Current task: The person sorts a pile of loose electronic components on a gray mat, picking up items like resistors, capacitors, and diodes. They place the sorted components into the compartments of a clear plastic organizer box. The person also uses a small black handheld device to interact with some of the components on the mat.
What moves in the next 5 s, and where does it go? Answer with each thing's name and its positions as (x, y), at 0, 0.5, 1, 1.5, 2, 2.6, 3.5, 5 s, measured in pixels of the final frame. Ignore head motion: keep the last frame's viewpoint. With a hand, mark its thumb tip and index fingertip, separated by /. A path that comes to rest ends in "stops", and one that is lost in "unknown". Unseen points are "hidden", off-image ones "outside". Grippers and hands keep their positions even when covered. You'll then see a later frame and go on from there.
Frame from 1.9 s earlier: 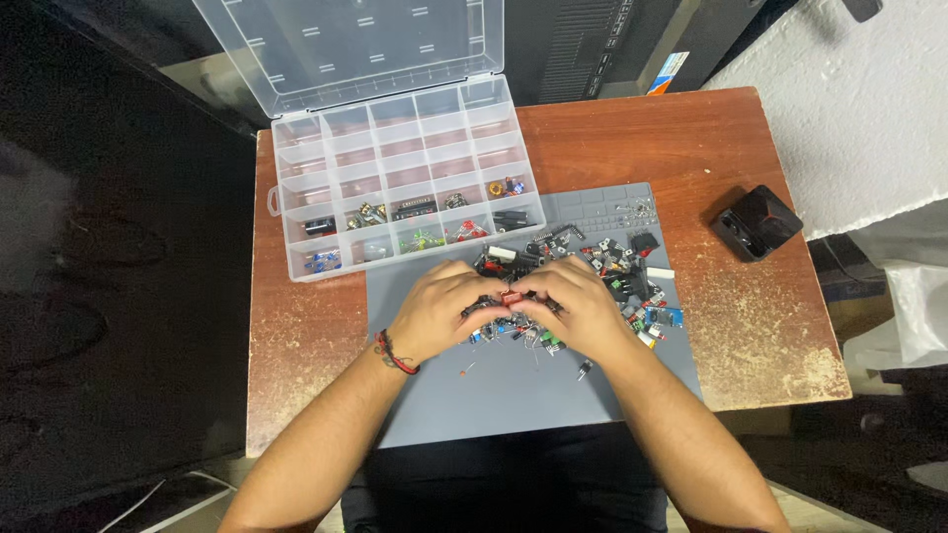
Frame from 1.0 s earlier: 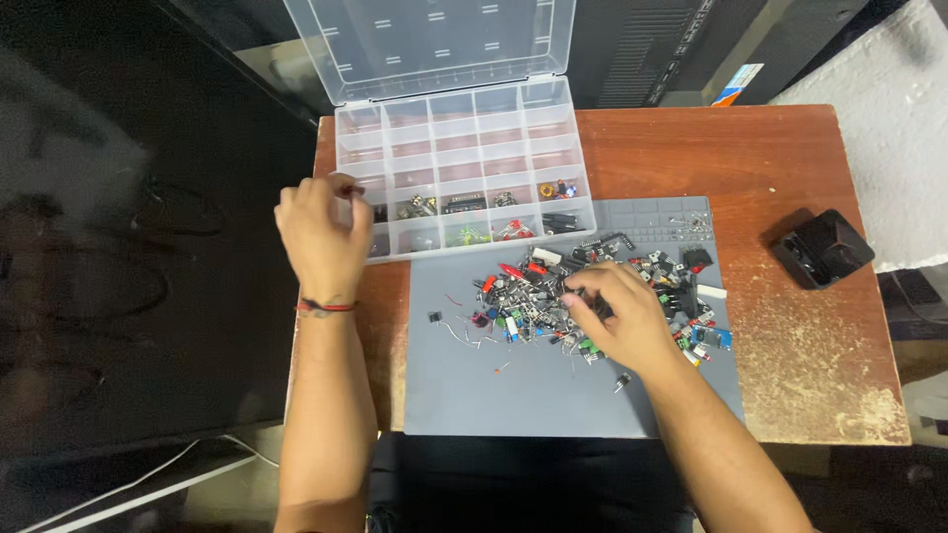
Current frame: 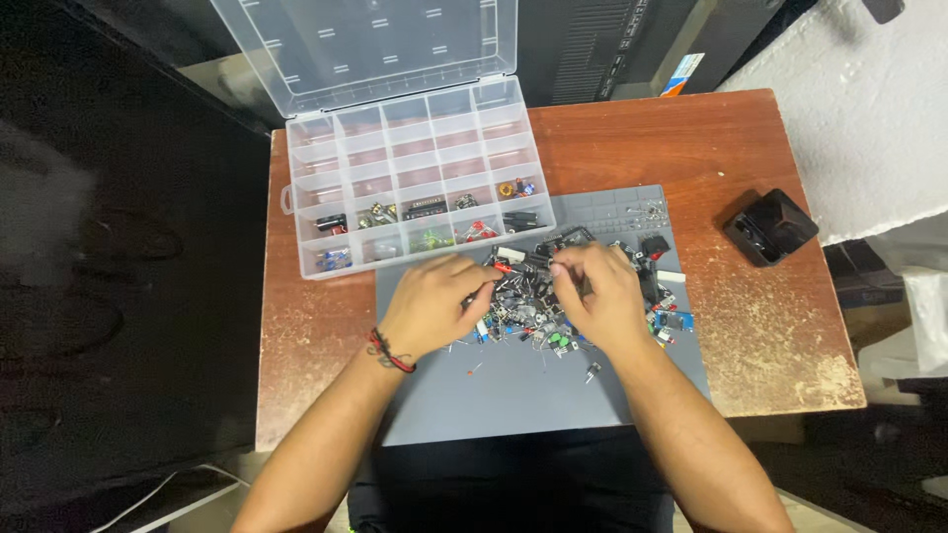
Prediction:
left hand: (489, 285)/(498, 280) (459, 273)/(475, 265) (453, 306)/(463, 294) (480, 290)/(468, 292) (511, 305)/(505, 282) (502, 297)/(508, 281) (510, 303)/(513, 283) (510, 306)/(511, 295)
right hand: (555, 267)/(557, 260) (572, 255)/(575, 251) (567, 259)/(570, 254) (576, 254)/(576, 251) (576, 255)/(579, 250) (537, 296)/(532, 287) (527, 304)/(525, 295) (520, 304)/(517, 299)

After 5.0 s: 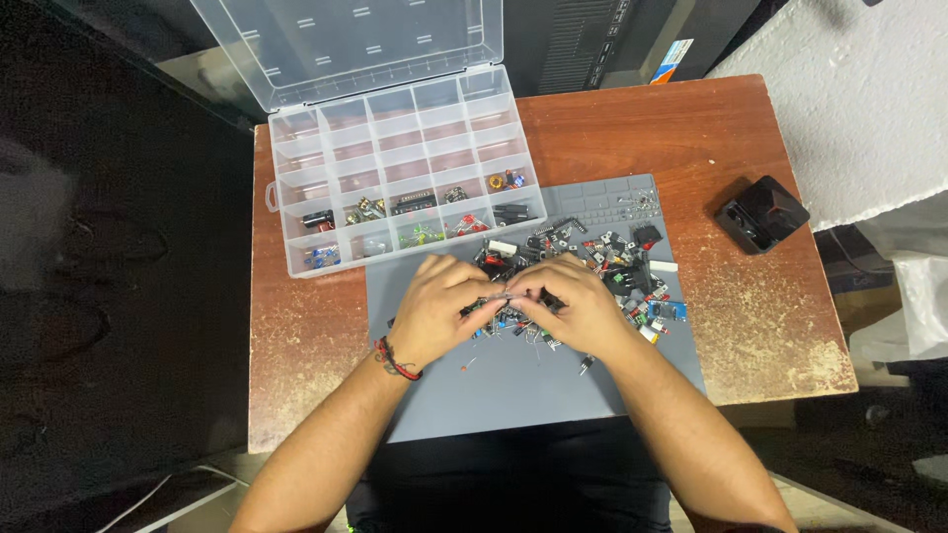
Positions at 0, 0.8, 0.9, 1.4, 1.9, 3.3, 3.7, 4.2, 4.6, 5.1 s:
clear LED: (504, 295) (503, 294) (505, 293) (510, 291) (512, 290) (537, 243) (527, 148) (504, 150) stops
left hand: (502, 301)/(503, 290) (502, 298)/(506, 285) (505, 299)/(507, 285) (501, 296)/(506, 284) (503, 298)/(507, 280) (496, 291)/(501, 275) (490, 285)/(497, 273) (482, 278)/(489, 262) (489, 282)/(491, 269) (491, 285)/(494, 269)
right hand: (513, 299)/(510, 294) (515, 292)/(516, 282) (515, 291)/(512, 281) (512, 297)/(506, 280) (513, 297)/(507, 278) (540, 251)/(544, 236) (532, 166)/(527, 150) (521, 156)/(517, 145) (498, 280)/(491, 259) (496, 285)/(497, 275)

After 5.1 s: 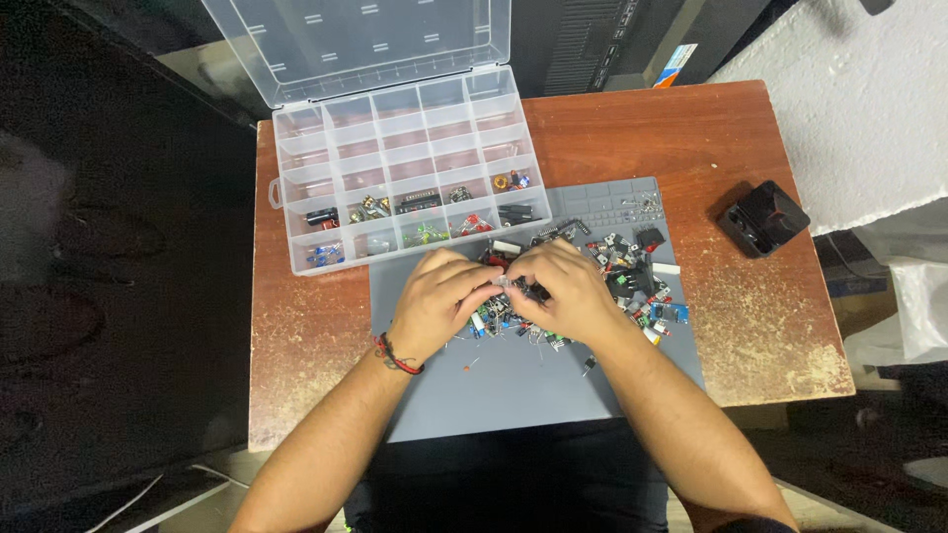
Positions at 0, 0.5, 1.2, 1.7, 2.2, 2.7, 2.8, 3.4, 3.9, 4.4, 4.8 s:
clear LED: (502, 281) (505, 287) (505, 288) (510, 287) (509, 290) (481, 235) (486, 217) (512, 148) (503, 153) stops
left hand: (498, 285)/(502, 269) (501, 290)/(506, 278) (505, 292)/(509, 280) (504, 293)/(509, 280) (505, 293)/(510, 282) (471, 249)/(483, 237) (472, 230)/(488, 217) (512, 149)/(507, 152) (469, 234)/(475, 239) (464, 292)/(463, 277) (486, 278)/(475, 280)
right hand: (504, 285)/(505, 275) (507, 288)/(506, 280) (507, 288)/(513, 286) (511, 285)/(517, 286) (514, 280)/(520, 292) (544, 248)/(551, 246) (544, 248)/(551, 248) (547, 246)/(552, 247) (562, 231)/(567, 230) (558, 231)/(565, 232) (554, 236)/(560, 235)

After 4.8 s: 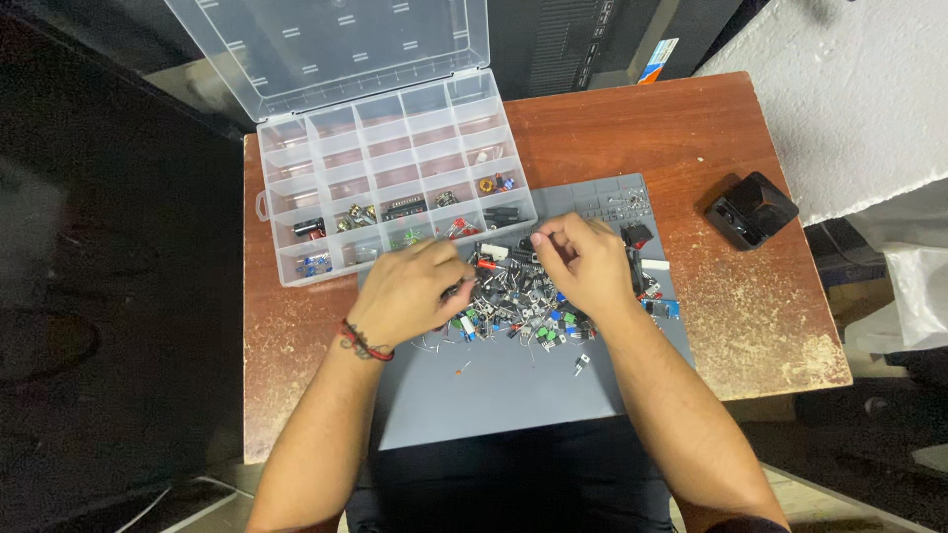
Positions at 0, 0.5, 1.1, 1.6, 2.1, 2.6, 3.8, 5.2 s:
clear LED: (467, 283) (507, 277) (504, 275) (504, 275) (501, 279) (498, 282) (499, 284) hidden
left hand: (471, 281)/(460, 284) (503, 280)/(508, 271) (504, 282)/(509, 274) (502, 279)/(506, 278) (501, 281)/(499, 281) (507, 289)/(498, 279) (503, 290)/(495, 279) (458, 249)/(464, 243)
right hand: (539, 237)/(544, 236) (506, 280)/(511, 269) (507, 276)/(508, 271) (510, 276)/(505, 270) (510, 274)/(499, 270) (510, 279)/(495, 275) (504, 283)/(496, 281) (523, 140)/(517, 134)

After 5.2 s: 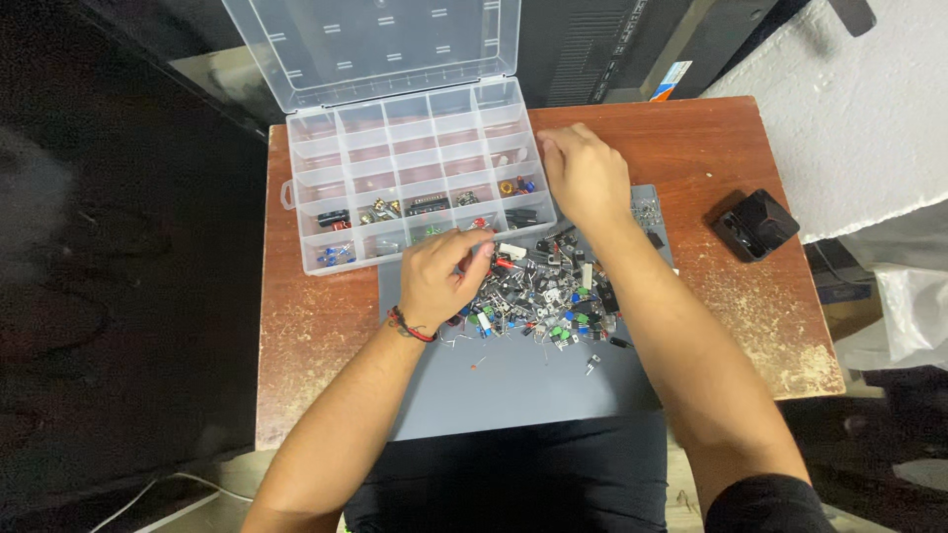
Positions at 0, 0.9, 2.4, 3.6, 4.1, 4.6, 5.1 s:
left hand: (486, 245)/(492, 238) (537, 312)/(533, 299) (543, 329)/(547, 320) (525, 281)/(524, 272) (532, 280)/(534, 267) (526, 274)/(531, 264) (522, 266)/(531, 256)
right hand: (548, 146)/(541, 140) (549, 344)/(568, 320) (573, 337)/(577, 326) (540, 259)/(542, 246) (531, 278)/(537, 263) stops

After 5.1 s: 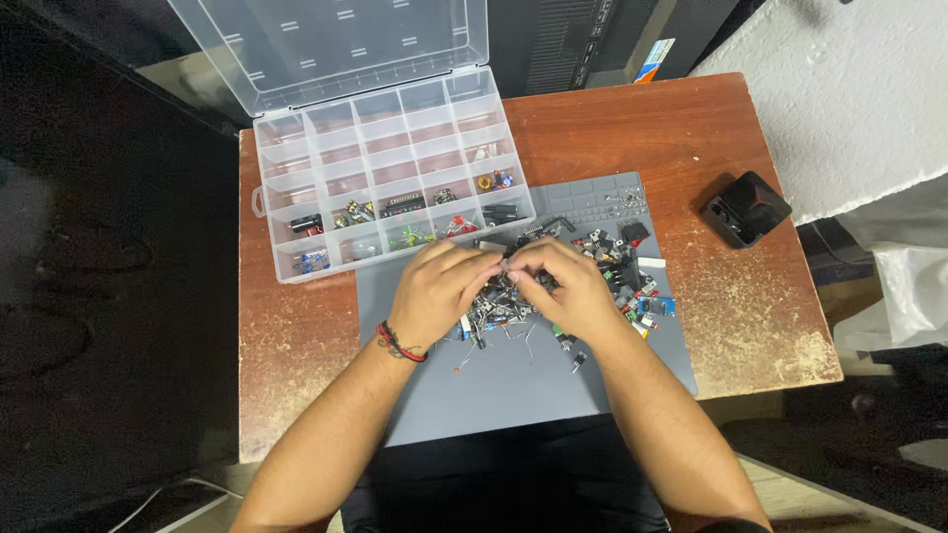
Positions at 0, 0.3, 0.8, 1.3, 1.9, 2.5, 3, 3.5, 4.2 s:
clear LED: (504, 264) (505, 268) (530, 260) (552, 242) (552, 235) (572, 221) (564, 223) (556, 224) hidden
left hand: (496, 266)/(504, 255) (500, 269)/(501, 264) (509, 282)/(515, 270) (495, 291)/(507, 291) (461, 290)/(460, 295) (457, 261)/(472, 251) (486, 267)/(495, 262) (493, 272)/(487, 271) (490, 288)/(478, 288)
right hand: (511, 273)/(507, 268) (508, 277)/(507, 265) (533, 265)/(528, 250) (563, 239)/(537, 235) (563, 235)/(548, 233) (570, 226)/(563, 211) (563, 230)/(558, 215) (555, 231)/(558, 217) (510, 196)/(514, 191)

